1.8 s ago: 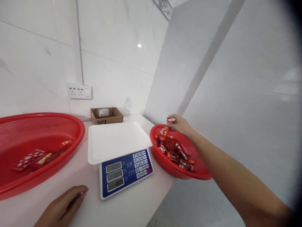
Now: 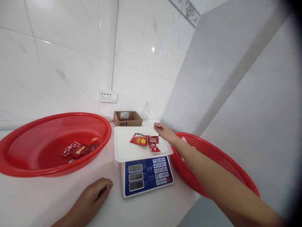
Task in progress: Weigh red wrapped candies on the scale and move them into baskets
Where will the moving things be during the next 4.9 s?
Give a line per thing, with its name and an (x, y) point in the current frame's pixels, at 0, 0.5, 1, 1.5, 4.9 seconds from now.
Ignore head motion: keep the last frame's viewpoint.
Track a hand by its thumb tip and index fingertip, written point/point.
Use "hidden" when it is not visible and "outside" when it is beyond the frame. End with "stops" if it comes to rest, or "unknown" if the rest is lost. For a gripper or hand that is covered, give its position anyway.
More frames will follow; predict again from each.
right hand: (154, 127)/(152, 125) (152, 143)/(149, 139) (146, 144)/(145, 141) (153, 141)/(148, 139) (191, 154)/(189, 153)

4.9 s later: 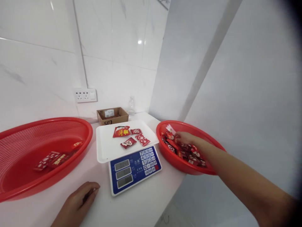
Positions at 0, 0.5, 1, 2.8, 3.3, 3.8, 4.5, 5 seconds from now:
small red-orange candy: hidden hidden (155, 128) (132, 140) stops
red candy with white label strip: hidden hidden hidden hidden hidden (166, 129) (127, 136) (127, 136)
left hand: (98, 192)/(100, 188) (97, 193)/(99, 189) (98, 191)/(101, 189) (92, 196)/(100, 191) (94, 191)/(100, 192) (95, 188)/(99, 190) (96, 187)/(100, 189) (97, 186)/(100, 187)

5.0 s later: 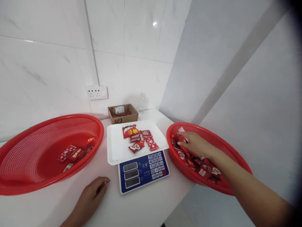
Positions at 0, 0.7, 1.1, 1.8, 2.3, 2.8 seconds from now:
left hand: (108, 184)/(110, 184) (107, 185)/(109, 184) (103, 181)/(103, 184) (147, 145)/(146, 136) (151, 141)/(143, 128) (152, 136)/(146, 129)
right hand: (178, 141)/(176, 134) (160, 153)/(155, 147) (150, 203)/(146, 204) (149, 211)/(144, 211) (150, 213)/(146, 216) (150, 217)/(146, 220)

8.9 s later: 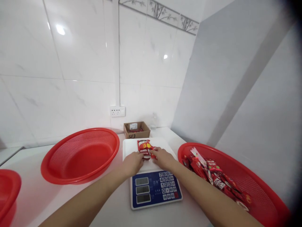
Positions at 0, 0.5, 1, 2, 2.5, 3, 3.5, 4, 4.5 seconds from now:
red and yellow candy packet: (144, 145) (144, 145) (144, 145) (144, 145) (144, 145) (143, 146) (137, 142) (97, 154) hidden
red candy with white dots: (154, 154) (153, 147) (146, 151) (129, 149) hidden hidden hidden hidden hidden
dark red candy with white characters: (146, 156) (141, 153) (140, 156) (127, 142) (93, 163) (93, 163) (93, 163) (93, 163) hidden
red candy with white label strip: (143, 151) (143, 151) (143, 151) (143, 151) (143, 151) (140, 153) (133, 152) (82, 141) hidden
left hand: (144, 160)/(146, 162) (141, 154)/(141, 151) (142, 150)/(142, 148) (129, 140)/(131, 141) (122, 156)/(121, 147) (141, 149)/(142, 147) (138, 144)/(137, 143) (98, 142)/(91, 134) unknown
right hand: (154, 159)/(150, 151) (154, 152)/(149, 149) (149, 154)/(141, 146) (146, 145)/(145, 136) (158, 151)/(156, 145) (147, 151)/(142, 145) (138, 144)/(137, 143) (108, 137)/(113, 130) (158, 167)/(154, 151)

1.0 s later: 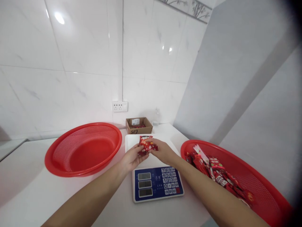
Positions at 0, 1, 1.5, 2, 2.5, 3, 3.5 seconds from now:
red and yellow candy packet: (146, 139) (146, 139) (146, 139) (146, 142) (141, 138) (100, 148) hidden
red candy with white dots: (149, 148) (132, 145) hidden hidden hidden hidden hidden
dark red candy with white characters: (142, 151) (129, 137) (96, 157) (96, 157) (96, 157) (96, 157) hidden
red candy with white label strip: (143, 149) (143, 149) (143, 149) (143, 148) (136, 148) (84, 136) hidden
left hand: (145, 146)/(145, 144) (132, 136)/(134, 137) (124, 152)/(124, 142) (144, 145)/(144, 143) (141, 139)/(140, 139) (101, 137)/(94, 128) unknown
right hand: (152, 150)/(144, 142) (149, 141)/(148, 132) (160, 148)/(158, 142) (150, 147)/(144, 141) (142, 140)/(140, 139) (111, 132)/(116, 125) (162, 163)/(158, 147)

